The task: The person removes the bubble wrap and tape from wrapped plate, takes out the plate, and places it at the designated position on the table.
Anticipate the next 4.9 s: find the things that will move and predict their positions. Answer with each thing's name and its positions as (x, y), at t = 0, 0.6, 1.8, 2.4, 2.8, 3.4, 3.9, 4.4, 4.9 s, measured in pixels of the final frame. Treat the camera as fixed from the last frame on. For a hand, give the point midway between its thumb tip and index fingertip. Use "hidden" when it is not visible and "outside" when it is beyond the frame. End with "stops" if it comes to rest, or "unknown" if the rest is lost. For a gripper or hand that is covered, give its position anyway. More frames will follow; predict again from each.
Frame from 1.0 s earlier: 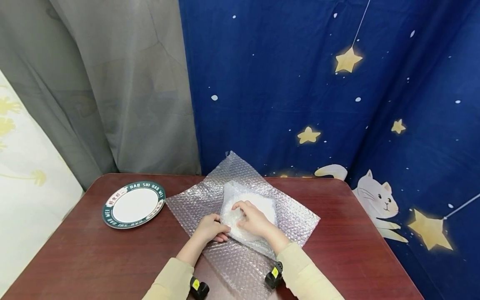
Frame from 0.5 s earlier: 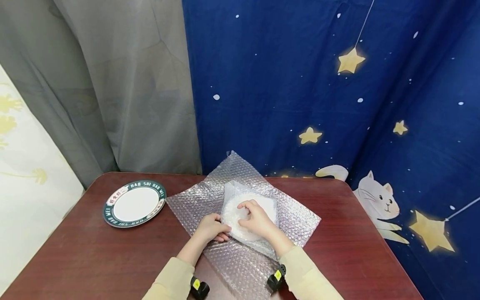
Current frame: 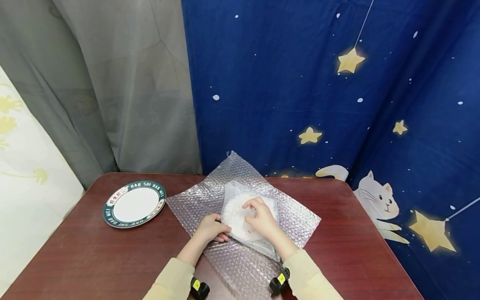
bubble wrap sheet: (251, 217) (251, 217) (258, 220) (261, 220) (261, 219) (262, 219) (263, 214) stops
left hand: (223, 227) (223, 227) (223, 227) (223, 227) (223, 227) (222, 226) (222, 225) (221, 219) (221, 213)
right hand: (241, 214) (251, 209) (285, 205) (296, 210) (300, 211) (300, 215) (299, 218) stops

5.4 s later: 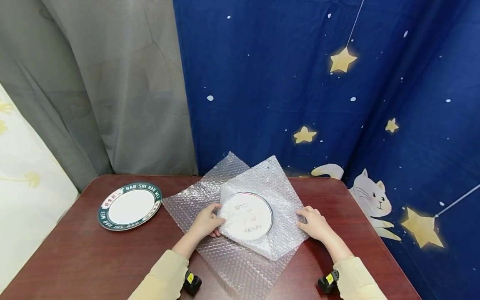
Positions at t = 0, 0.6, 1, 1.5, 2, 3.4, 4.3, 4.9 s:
bubble wrap sheet: (259, 212) (260, 212) (259, 212) (258, 212) (256, 214) (248, 219) (244, 221) (243, 221)
left hand: (218, 213) (219, 216) (221, 218) (220, 227) (211, 225) (195, 220) (181, 218) (184, 227)

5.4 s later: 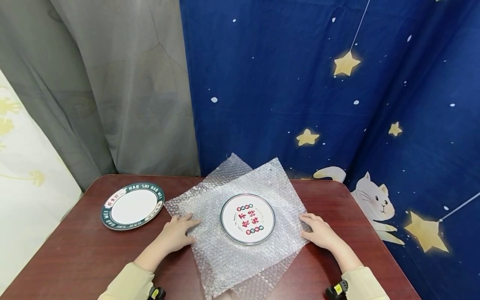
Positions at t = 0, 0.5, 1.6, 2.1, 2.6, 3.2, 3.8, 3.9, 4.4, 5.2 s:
white plate with red characters: (247, 219) (247, 219) (247, 219) (248, 219) (248, 219) (248, 219) (246, 217) (245, 217) (241, 214) (230, 206)
left hand: (193, 232) (191, 233) (216, 214) (219, 217) (220, 218) (219, 218) (218, 218) (217, 217) (213, 217) (201, 211)

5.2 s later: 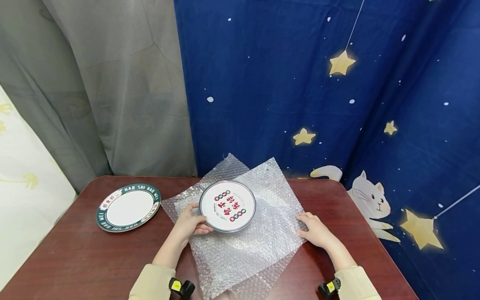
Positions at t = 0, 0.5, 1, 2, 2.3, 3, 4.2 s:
white plate with red characters: (227, 206) (218, 204) (210, 204) (185, 197) (176, 195) (159, 192) (133, 196)
left hand: (198, 211) (188, 211) (179, 212) (154, 208) (146, 208) (131, 208) (105, 217)

